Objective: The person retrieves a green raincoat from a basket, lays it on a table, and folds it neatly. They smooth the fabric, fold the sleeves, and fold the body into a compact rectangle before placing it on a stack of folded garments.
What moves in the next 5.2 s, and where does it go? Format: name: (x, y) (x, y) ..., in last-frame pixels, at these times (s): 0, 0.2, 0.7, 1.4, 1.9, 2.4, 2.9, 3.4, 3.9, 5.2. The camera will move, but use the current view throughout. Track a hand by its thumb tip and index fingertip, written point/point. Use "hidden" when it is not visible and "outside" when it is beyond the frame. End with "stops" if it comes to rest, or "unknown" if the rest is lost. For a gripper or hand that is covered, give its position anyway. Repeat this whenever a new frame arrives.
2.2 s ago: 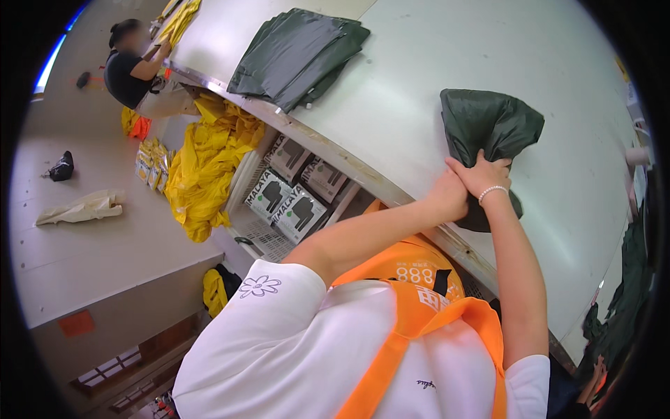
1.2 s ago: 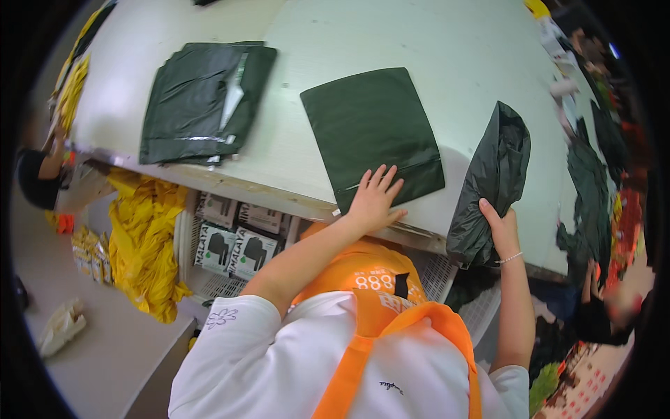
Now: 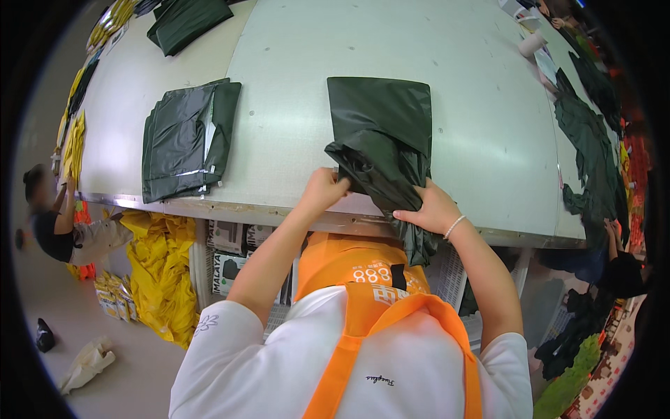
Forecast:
folded dark green raincoat: (393, 183) (402, 179) (443, 181) (418, 198) (423, 195) (372, 153) (408, 140) (417, 133) (444, 133) (444, 143)
dark green zippered pouch: (379, 117) (386, 106) (388, 124) (469, 132) (452, 133) (401, 122) (405, 115) (425, 118) (434, 117) (427, 115)
left hand: (347, 182)/(344, 179) (355, 180)/(350, 181) (419, 211)/(398, 195) (379, 187)/(387, 158) (374, 178)/(376, 138) (387, 186)/(385, 171) (402, 182)/(388, 161) (375, 113)/(385, 97) (408, 176)/(446, 129) (408, 160)/(451, 136)
right hand: (398, 217)/(407, 189) (403, 211)/(411, 187) (401, 201)/(415, 182) (435, 167)/(450, 147) (443, 140)/(464, 123) (381, 130)/(395, 115) (397, 182)/(387, 179) (401, 175)/(391, 175) (404, 173)/(396, 174) (450, 179)/(453, 174)

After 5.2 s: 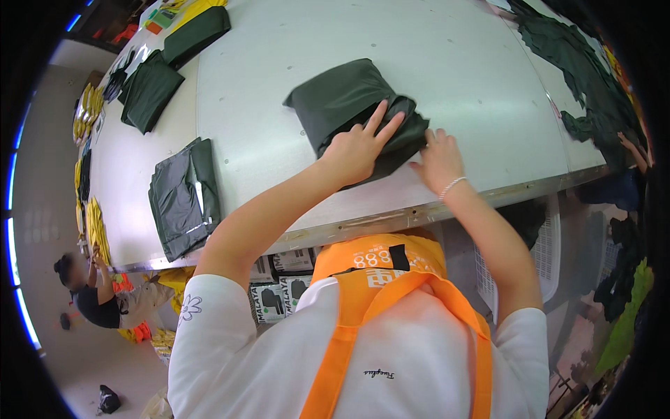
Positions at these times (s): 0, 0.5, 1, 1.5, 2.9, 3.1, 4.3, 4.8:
folded dark green raincoat: (389, 126) (404, 118) (421, 142) (421, 134) hidden hidden hidden hidden
dark green zippered pouch: (349, 110) (349, 108) (362, 119) (368, 124) (386, 182) stops
left hand: (364, 155)/(396, 114) (367, 141)/(399, 108) (397, 172)/(413, 149) (407, 165)/(426, 137) (424, 177)/(428, 150) (416, 165)/(418, 145) (405, 134)/(403, 130) (406, 128)/(398, 131)
right hand: (421, 156)/(423, 149) (389, 155)/(391, 149) (443, 155)/(444, 153) (386, 207)/(382, 199) (441, 165)/(443, 164) (431, 149)/(434, 154) (411, 131)/(416, 131) (423, 167)/(428, 165)

